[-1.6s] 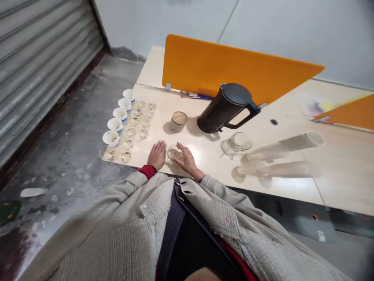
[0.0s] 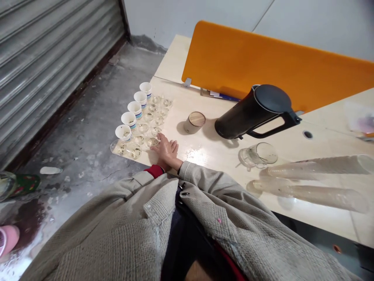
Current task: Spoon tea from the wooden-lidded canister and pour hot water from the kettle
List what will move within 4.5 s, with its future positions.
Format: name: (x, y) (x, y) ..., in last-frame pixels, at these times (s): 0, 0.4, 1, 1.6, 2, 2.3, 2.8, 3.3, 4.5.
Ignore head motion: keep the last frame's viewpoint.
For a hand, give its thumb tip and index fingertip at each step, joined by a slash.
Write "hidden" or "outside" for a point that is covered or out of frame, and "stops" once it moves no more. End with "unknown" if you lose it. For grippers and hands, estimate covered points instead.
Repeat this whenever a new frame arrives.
clear plastic cup: hidden hidden hidden (269, 187) (291, 185) (216, 150) (184, 146) stops
round tea canister: (194, 125) (194, 125) (194, 125) (194, 125) (194, 125) (194, 125) (194, 125) (194, 125) (211, 137)
round wooden lid: (197, 119) (197, 119) (197, 119) (197, 119) (197, 119) (197, 119) (197, 119) (197, 119) (214, 130)

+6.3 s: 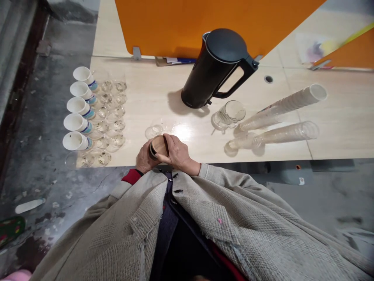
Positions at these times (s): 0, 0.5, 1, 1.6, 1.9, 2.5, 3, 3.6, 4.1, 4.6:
round wooden lid: (160, 146) (187, 135) stops
long gold spoon: hidden hidden hidden (241, 114) (209, 128) (167, 145) (165, 143) (168, 144) (169, 142) (185, 122)
right hand: (152, 155)/(159, 134) (179, 139)/(191, 127) (219, 129)/(230, 123) (254, 113)/(246, 114) (234, 130)/(226, 129) (167, 145)/(163, 146) (167, 140)/(164, 143) (169, 142)/(166, 144) (179, 138)/(174, 141) (209, 126)/(202, 125)

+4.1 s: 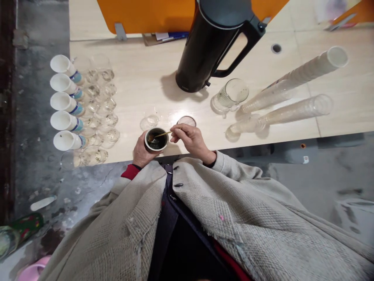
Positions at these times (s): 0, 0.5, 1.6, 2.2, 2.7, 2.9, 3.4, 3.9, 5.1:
round tea canister: (156, 141) (156, 141) (155, 140) (154, 140) (156, 140) (157, 140) (154, 144) (154, 144) (145, 93)
round wooden lid: (186, 123) (186, 123) (186, 123) (186, 123) (185, 125) (184, 126) (155, 142) (154, 141) (144, 86)
long gold spoon: (164, 133) (178, 110) (254, 86) (233, 99) hidden hidden hidden hidden hidden
left hand: (162, 151)/(149, 131) (162, 151)/(147, 132) (160, 150)/(146, 131) (161, 149)/(146, 131) (162, 150)/(147, 131) (162, 150)/(148, 131) (162, 150)/(151, 133) (162, 150)/(151, 132) (160, 150)/(157, 136)
right hand: (174, 129)/(169, 132) (206, 112)/(198, 111) (277, 92)/(267, 94) (241, 97)/(243, 95) (180, 131)/(186, 114) (177, 131)/(180, 116) (149, 156)/(147, 133) (150, 155)/(146, 133) (141, 99)/(136, 79)

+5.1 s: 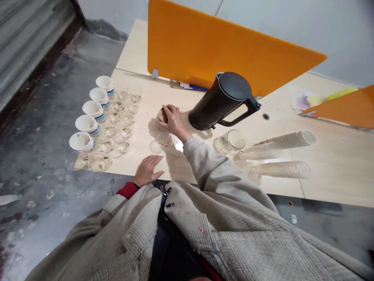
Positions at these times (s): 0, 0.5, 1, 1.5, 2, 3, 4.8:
black electric kettle: (219, 101) (219, 101) (219, 109) (218, 118) (213, 128) (199, 156) (196, 153)
left hand: (163, 171)/(163, 157) (162, 171)/(163, 157) (162, 170)/(162, 157) (162, 170)/(163, 157) (169, 172)/(169, 155) (188, 171)/(189, 160) (187, 168)/(187, 163)
right hand: (158, 123)/(160, 107) (223, 117)/(244, 103) unknown

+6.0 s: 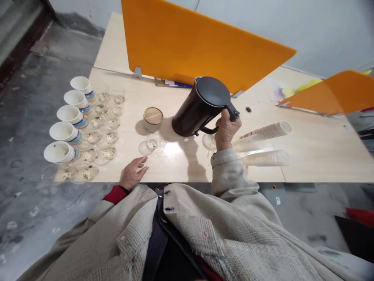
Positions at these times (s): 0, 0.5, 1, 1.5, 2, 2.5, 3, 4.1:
clear plastic cup: (149, 145) (149, 145) (150, 145) (150, 150) (150, 150) (151, 149) (148, 157) (148, 158)
left hand: (147, 166)/(148, 158) (147, 167)/(147, 158) (152, 152)/(145, 137) (150, 158)/(146, 143) (142, 155)/(139, 142) (146, 154)/(146, 142) (146, 162)/(145, 149) (148, 163)/(146, 151)
right hand: (226, 106)/(223, 115) (228, 104)/(230, 105) (163, 149)/(161, 138) (159, 154)/(155, 143) (166, 149)/(165, 138) (159, 149)/(154, 141) (157, 158)/(153, 149) (159, 160)/(154, 151)

